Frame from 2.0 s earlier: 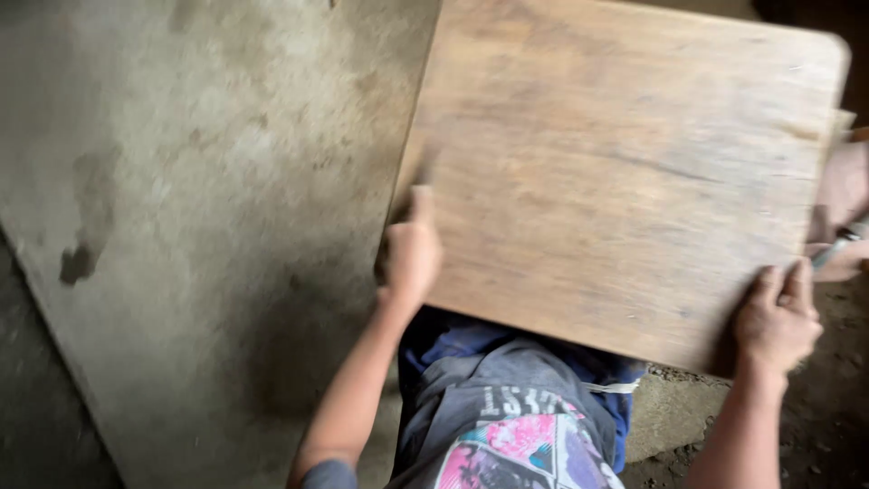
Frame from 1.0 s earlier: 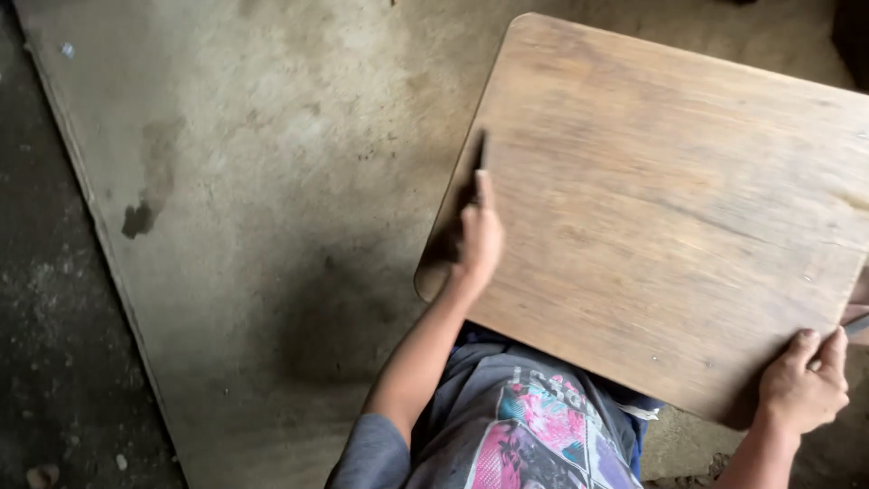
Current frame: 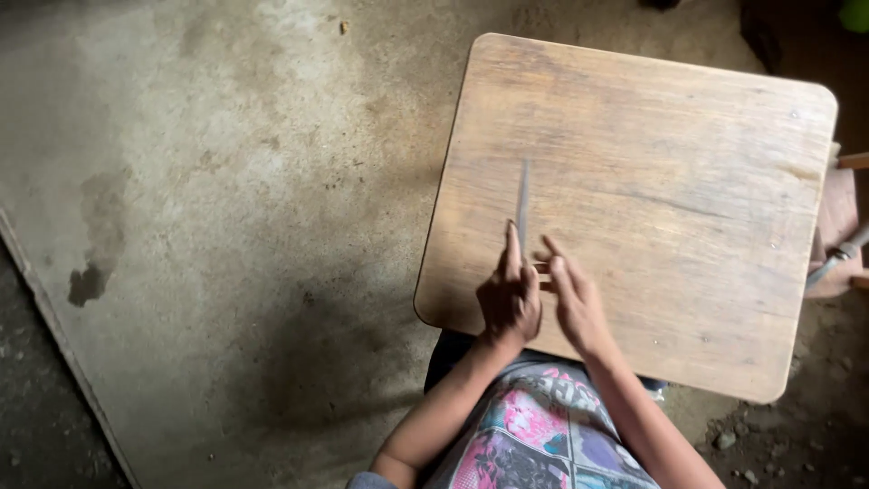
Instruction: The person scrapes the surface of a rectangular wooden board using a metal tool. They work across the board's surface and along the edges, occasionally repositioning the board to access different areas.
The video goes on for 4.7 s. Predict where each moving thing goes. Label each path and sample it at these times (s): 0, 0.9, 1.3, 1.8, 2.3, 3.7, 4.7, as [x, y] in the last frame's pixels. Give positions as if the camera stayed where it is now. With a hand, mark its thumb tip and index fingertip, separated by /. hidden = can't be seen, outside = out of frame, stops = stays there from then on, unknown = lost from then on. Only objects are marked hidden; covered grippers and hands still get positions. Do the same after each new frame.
metal knife: [523, 234] [553, 123] [753, 190] [807, 293] [554, 97] [532, 136] [544, 131]
left hand: [526, 266]/[509, 219] [396, 265]/[378, 248] [653, 271]/[685, 253] [425, 85]/[434, 61] [389, 264]/[390, 247] [433, 242]/[430, 249] [432, 245]/[432, 252]
right hand: [556, 260]/[546, 237] [557, 130]/[571, 141] [711, 226]/[726, 198] [826, 287]/[826, 274] [563, 104]/[567, 101] [524, 168]/[540, 131] [537, 168]/[552, 130]

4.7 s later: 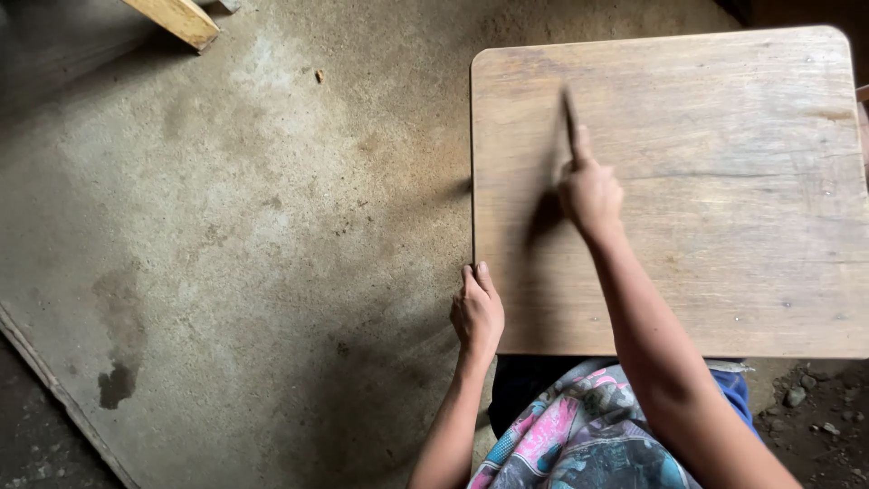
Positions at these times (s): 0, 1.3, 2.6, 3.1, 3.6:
metal knife: [572, 128] [534, 150] [520, 141] [504, 142] [517, 123]
right hand: [572, 165]/[578, 124] [538, 184]/[549, 144] [531, 179]/[528, 141] [517, 185]/[509, 143] [528, 163]/[523, 126]

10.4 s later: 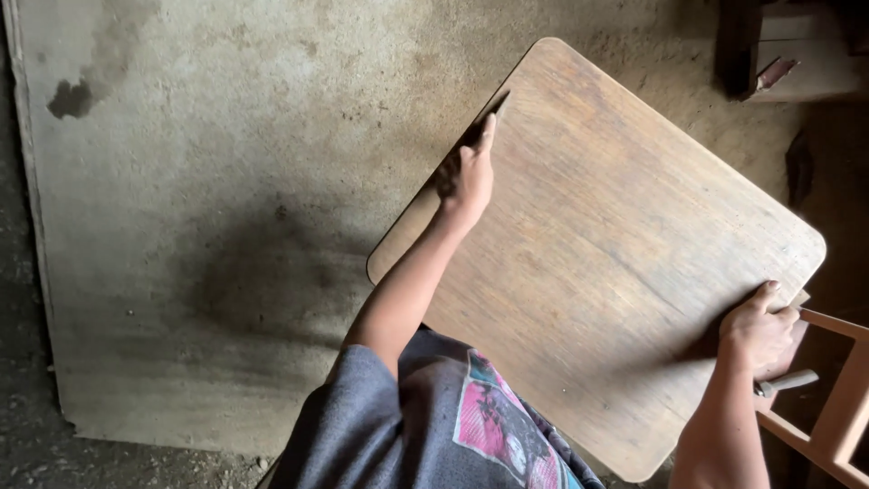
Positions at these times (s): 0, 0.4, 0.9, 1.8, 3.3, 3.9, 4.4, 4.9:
metal knife: [489, 122] [529, 167] [500, 111] [448, 165] [468, 221] [455, 215] [483, 225] [442, 190]
left hand: [484, 145]/[491, 112] [518, 191]/[534, 161] [487, 145]/[503, 104] [437, 198]/[445, 156] [457, 240]/[469, 204] [438, 237]/[445, 214] [469, 254]/[485, 225] [429, 223]/[438, 188]
right hand: [783, 284]/[772, 312] [782, 282]/[782, 305] [781, 283]/[782, 306] [786, 290]/[782, 315] [745, 309]/[755, 329] [737, 327]/[733, 349] [721, 324]/[742, 313] [747, 335]/[731, 351]

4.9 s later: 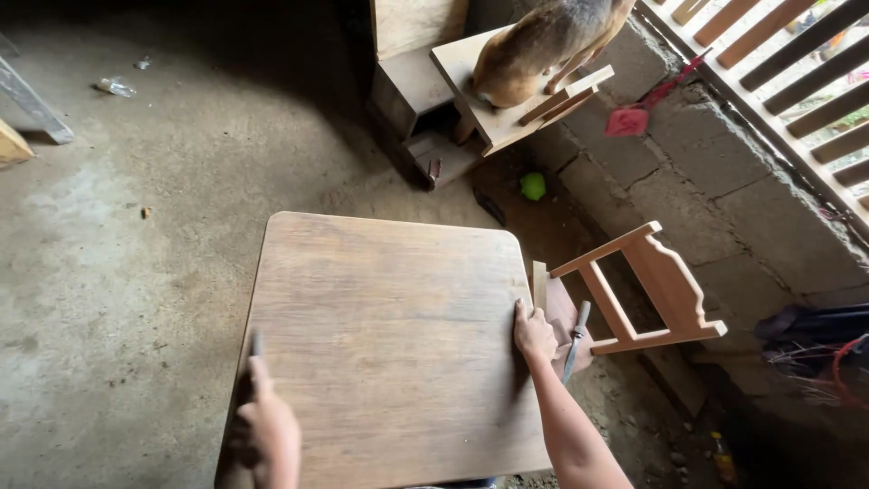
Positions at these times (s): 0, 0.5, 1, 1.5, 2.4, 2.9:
metal knife: [255, 356] [244, 369] [290, 385] [270, 381] [274, 394] [253, 379]
left hand: [261, 391]/[251, 357] [247, 403]/[239, 372] [281, 393]/[267, 393] [268, 414]/[260, 385] [266, 453]/[270, 402] [258, 432]/[253, 384]

